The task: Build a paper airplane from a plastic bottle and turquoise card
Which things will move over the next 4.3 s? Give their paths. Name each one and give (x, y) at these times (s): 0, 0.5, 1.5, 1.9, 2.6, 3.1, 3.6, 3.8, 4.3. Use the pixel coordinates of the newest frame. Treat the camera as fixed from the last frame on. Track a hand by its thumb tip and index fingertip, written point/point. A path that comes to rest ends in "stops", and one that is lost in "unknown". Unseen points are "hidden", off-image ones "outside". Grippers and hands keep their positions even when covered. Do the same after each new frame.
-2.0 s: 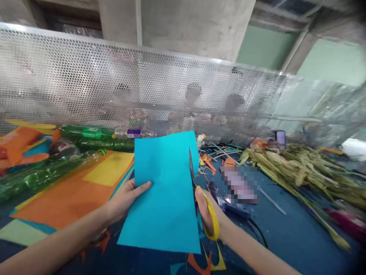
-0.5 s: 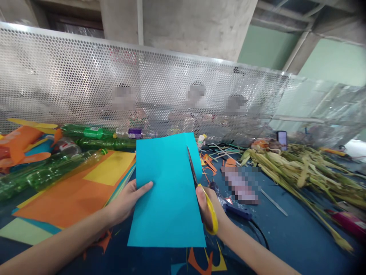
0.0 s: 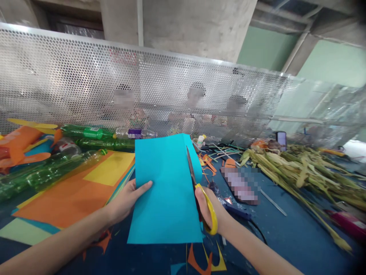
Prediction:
turquoise card sheet: (164, 192) (168, 199) (171, 204) (169, 204) (163, 223) (150, 224) (144, 226) stops
yellow and red scissors: (198, 196) (204, 194) (208, 192) (203, 198) (196, 208) (195, 210) (189, 211) stops
left hand: (152, 182)/(156, 172) (154, 186)/(158, 175) (157, 191)/(163, 183) (148, 180)/(159, 179) (179, 164)/(179, 159) (177, 165)/(187, 159) (174, 174)/(183, 164) (174, 175)/(184, 167) (174, 177)/(185, 168)
right hand: (194, 186)/(199, 203) (200, 185)/(200, 204) (202, 183)/(207, 199) unknown

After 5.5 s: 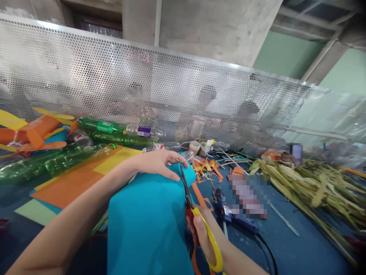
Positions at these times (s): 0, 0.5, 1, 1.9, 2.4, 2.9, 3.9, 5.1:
turquoise card sheet: (149, 225) (149, 225) (149, 225) (137, 221) (150, 229) (150, 229) (150, 229) (164, 207)
yellow and red scissors: hidden (196, 217) (202, 209) (209, 201) (199, 191) (201, 183) (198, 185) (196, 185)
clear plastic bottle with red and white label: hidden hidden hidden (183, 162) (183, 162) (183, 162) (186, 159) (174, 145)
turquoise card strip: hidden hidden hidden (180, 189) (167, 163) (204, 215) (211, 235) (211, 235)
left hand: (181, 181)/(191, 169) (180, 181)/(191, 169) (180, 180)/(190, 167) (155, 167)/(158, 164) (158, 144)/(162, 141) (185, 179)/(191, 178) (182, 176)/(184, 167) (155, 163)/(158, 157)

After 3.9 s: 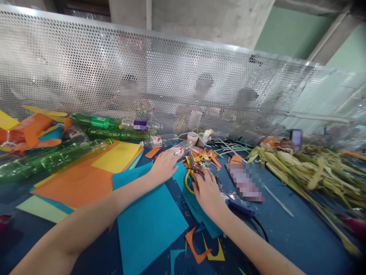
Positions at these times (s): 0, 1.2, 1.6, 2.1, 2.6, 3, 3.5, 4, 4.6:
turquoise card sheet: (149, 220) (160, 196) (165, 186) (167, 181) (162, 209) (156, 226) (168, 213) (166, 216) (162, 219)
yellow and red scissors: (192, 174) (189, 167) stops
clear plastic bottle with red and white label: (182, 150) (168, 136) (161, 140) (160, 136) (186, 150) (197, 155) (182, 174) (175, 191) (169, 189)
left hand: (178, 167)/(180, 157) (149, 155)/(153, 149) (147, 154)/(153, 152) (144, 151)/(150, 149) (154, 162)/(163, 162) (158, 168)/(166, 168) (149, 179)/(158, 158) (139, 184)/(155, 166) (155, 186)/(162, 175)
right hand: (195, 182)/(192, 175) (184, 192)/(177, 184) (190, 187)/(182, 177) (190, 184)/(186, 174) (189, 176)/(185, 172) (191, 178)/(193, 172) (196, 171)/(192, 168) unknown

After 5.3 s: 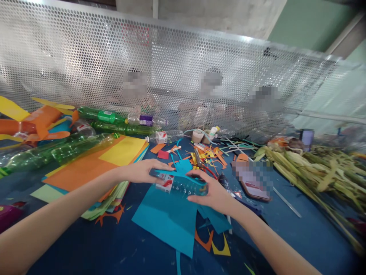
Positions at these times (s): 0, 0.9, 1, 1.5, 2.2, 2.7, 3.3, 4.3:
turquoise card sheet: (170, 212) (172, 208) (172, 208) (172, 209) (173, 206) (173, 207) (174, 205) (200, 170)
clear plastic bottle with red and white label: (178, 184) (183, 183) (182, 183) (182, 185) (179, 189) (179, 192) (177, 192) (176, 165)
left hand: (165, 185)/(175, 170) (165, 184)/(173, 164) (164, 184)/(172, 169) (164, 181)/(171, 171) (160, 181)/(169, 177) (167, 184)/(170, 181) (173, 193)/(180, 174) (170, 161)/(178, 161)
right hand: (191, 198)/(188, 174) (199, 200)/(197, 168) (198, 200)/(196, 167) (198, 201)/(193, 174) (197, 202)/(188, 179) (197, 202)/(185, 186) (193, 206)/(186, 189) (206, 181)/(199, 170)

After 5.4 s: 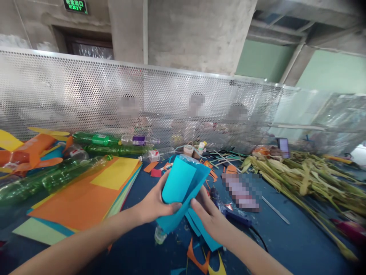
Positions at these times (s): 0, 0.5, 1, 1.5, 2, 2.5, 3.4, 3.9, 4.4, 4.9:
turquoise card sheet: (182, 191) (198, 201) (180, 203) (183, 196) (182, 194) (182, 193) (182, 192) (185, 191) (195, 181) (192, 182)
clear plastic bottle with red and white label: (177, 195) (178, 205) (177, 209) (179, 202) (179, 199) (178, 198) (178, 200) (179, 199) (189, 186) (187, 187)
left hand: (181, 205)/(174, 170) (177, 197)/(174, 174) (180, 209)/(180, 181) (186, 212)/(175, 171) (181, 197)/(176, 169) (182, 208)/(175, 167) (184, 198)/(176, 167) (181, 193)/(184, 171) (185, 225)/(176, 174) (180, 212)/(177, 178)

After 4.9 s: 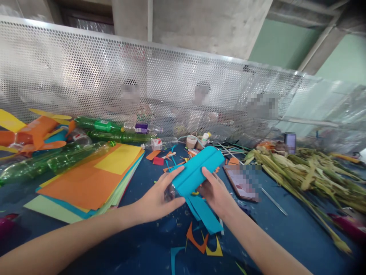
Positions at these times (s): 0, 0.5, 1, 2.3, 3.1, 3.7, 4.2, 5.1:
turquoise card sheet: (197, 171) (199, 172) (198, 173) (189, 183) (187, 186) (187, 187) (189, 189) (190, 190)
clear plastic bottle with red and white label: (192, 176) (193, 176) (193, 179) (185, 192) (183, 196) (186, 197) (186, 199) (186, 200)
left hand: (183, 199)/(182, 167) (183, 198)/(184, 172) (182, 184)/(180, 162) (188, 194)/(190, 179) (186, 203)/(187, 176) (193, 198)/(189, 176) (193, 197)/(189, 178) (196, 209)/(190, 178)
right hand: (203, 169)/(201, 166) (203, 168)/(201, 166) (204, 168)/(200, 165) (194, 178)/(193, 168) (192, 180)/(189, 172) (191, 181)/(184, 172) (203, 177)/(181, 176) (198, 181)/(194, 174)

